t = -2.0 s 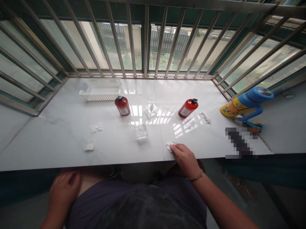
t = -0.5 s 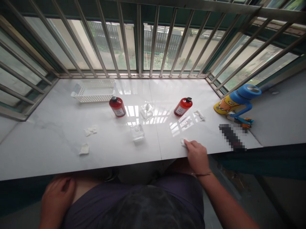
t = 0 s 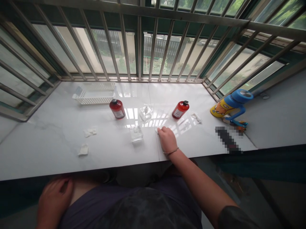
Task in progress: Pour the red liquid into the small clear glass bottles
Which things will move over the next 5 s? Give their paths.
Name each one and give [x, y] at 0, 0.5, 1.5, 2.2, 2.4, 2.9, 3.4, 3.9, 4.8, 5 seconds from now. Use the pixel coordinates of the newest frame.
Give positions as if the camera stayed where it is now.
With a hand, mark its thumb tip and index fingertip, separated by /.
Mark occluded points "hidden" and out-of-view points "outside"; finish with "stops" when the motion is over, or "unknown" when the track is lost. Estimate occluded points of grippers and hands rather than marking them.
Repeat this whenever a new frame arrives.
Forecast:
crumpled white tissue: [157, 130] [192, 124] [160, 119] [146, 167] [145, 168] [130, 163] [88, 123] [92, 124] stops
clear square glass bottle: [137, 135] [137, 135] [137, 135] [137, 135] [137, 135] [137, 135] [137, 135] [135, 133] [140, 151] [142, 151]
left hand: [71, 182]/[71, 181] [72, 182]/[71, 182] [71, 182]/[70, 181] [86, 181]/[87, 178] [106, 176]/[111, 174] [125, 162]/[125, 165] [94, 120]/[89, 119] [138, 140]/[133, 125] [140, 158]/[136, 144] [142, 159]/[138, 144]
right hand: [163, 132]/[160, 130] [195, 125]/[192, 126] [163, 121]/[160, 121] [143, 168]/[141, 165] [142, 171]/[140, 164] [143, 171]/[142, 168] [149, 179]/[148, 175] [152, 176]/[150, 175] [196, 120]/[199, 117] [197, 120]/[198, 118]

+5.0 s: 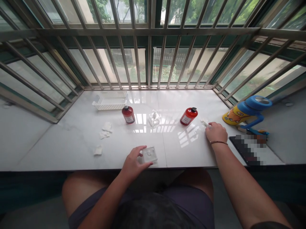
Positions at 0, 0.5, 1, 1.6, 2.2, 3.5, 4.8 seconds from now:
white pump dispenser: [206, 125] [211, 130] [170, 154] [155, 157] [152, 155] [151, 154] [150, 153]
right hand: [208, 127]/[209, 124] [210, 131]/[211, 127] [170, 157]/[169, 152] [155, 158]/[149, 149] [153, 156]/[150, 150] [153, 164]/[162, 143] [150, 155]/[155, 153]

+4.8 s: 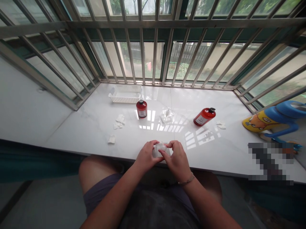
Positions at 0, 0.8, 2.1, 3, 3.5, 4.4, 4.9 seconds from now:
crumpled white tissue: [120, 118] hidden [164, 142] [176, 156] [167, 144] [205, 129] [223, 122]
left hand: [162, 157]/[159, 144] [126, 120]/[124, 120] [164, 155]/[160, 145] [164, 155]/[157, 143] [165, 155]/[157, 143] [163, 154]/[156, 143] [154, 155]/[149, 148]
right hand: [162, 149]/[168, 148] [179, 164]/[180, 160] [167, 140]/[168, 142] [175, 154]/[176, 155] [170, 143]/[170, 144] unknown

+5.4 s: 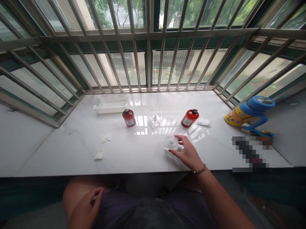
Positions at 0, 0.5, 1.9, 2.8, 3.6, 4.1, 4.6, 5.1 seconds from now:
clear square glass bottle: [172, 144] [201, 128] [187, 116] [185, 118] stops
white pump dispenser: [173, 141] [203, 125] [189, 112] stops
red bottle with white label: [129, 118] [129, 118] [129, 118] [127, 119] [138, 160] [141, 160] stops
black bottle cap: [127, 111] [127, 111] [127, 111] [125, 113] [138, 156] stops
left hand: [102, 192]/[103, 191] [92, 193]/[82, 182] [87, 190]/[77, 182] [85, 192]/[76, 184] [133, 175]/[123, 159] [147, 163]/[142, 149] stops
right hand: [170, 149]/[174, 137] [197, 131]/[207, 124] [184, 117]/[193, 109] [122, 115]/[126, 113] [135, 158]/[137, 158] [140, 158]/[140, 159] [140, 160]/[135, 155] [141, 158]/[140, 156]

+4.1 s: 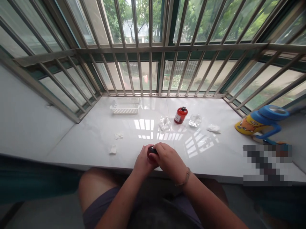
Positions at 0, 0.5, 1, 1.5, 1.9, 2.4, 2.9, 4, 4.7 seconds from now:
black bottle cap: [153, 150] [153, 151] [153, 150] [152, 151] [151, 150] [159, 147] [158, 155] [131, 127] [133, 127]
left hand: [158, 160]/[154, 147] [159, 160]/[155, 148] [159, 161]/[154, 147] [159, 161]/[155, 148] [159, 161]/[155, 149] [162, 165]/[149, 143] [158, 160]/[163, 150] [132, 128]/[133, 125] [139, 165]/[142, 163]
right hand: [153, 154]/[153, 154] [153, 155]/[150, 150] [155, 153]/[154, 152] [159, 154]/[153, 155] [153, 155]/[154, 154] [160, 150]/[158, 148] [159, 159]/[165, 148] [175, 155]/[179, 147] [165, 122]/[168, 114]

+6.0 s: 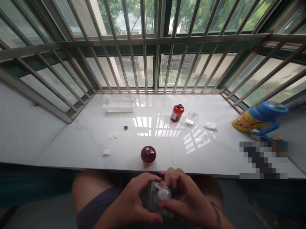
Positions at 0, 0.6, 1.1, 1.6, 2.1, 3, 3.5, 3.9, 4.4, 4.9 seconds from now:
clear square glass bottle: [156, 197] [154, 194] [153, 190] [153, 186] [152, 187] [154, 194] [152, 190] [144, 186] [130, 189] [129, 187]
white pump dispenser: [164, 193] [159, 188] [161, 187] [157, 180] [160, 182] [168, 185] [167, 180] [174, 149] [147, 122] [142, 121]
left hand: [163, 228]/[161, 181] [159, 220]/[156, 176] [158, 210]/[156, 176] [154, 200]/[154, 171] [157, 205]/[155, 172] [153, 218]/[157, 177] [151, 211]/[154, 174] [143, 204]/[144, 170] [129, 204]/[130, 173] [128, 201]/[129, 172]
right hand: [162, 208]/[172, 192] [163, 200]/[162, 172] [161, 194]/[164, 171] [160, 192]/[162, 163] [158, 188]/[162, 163] [169, 192]/[174, 161] [168, 187]/[173, 160] [173, 149]/[178, 138] [145, 121]/[148, 119] [141, 119]/[143, 117]

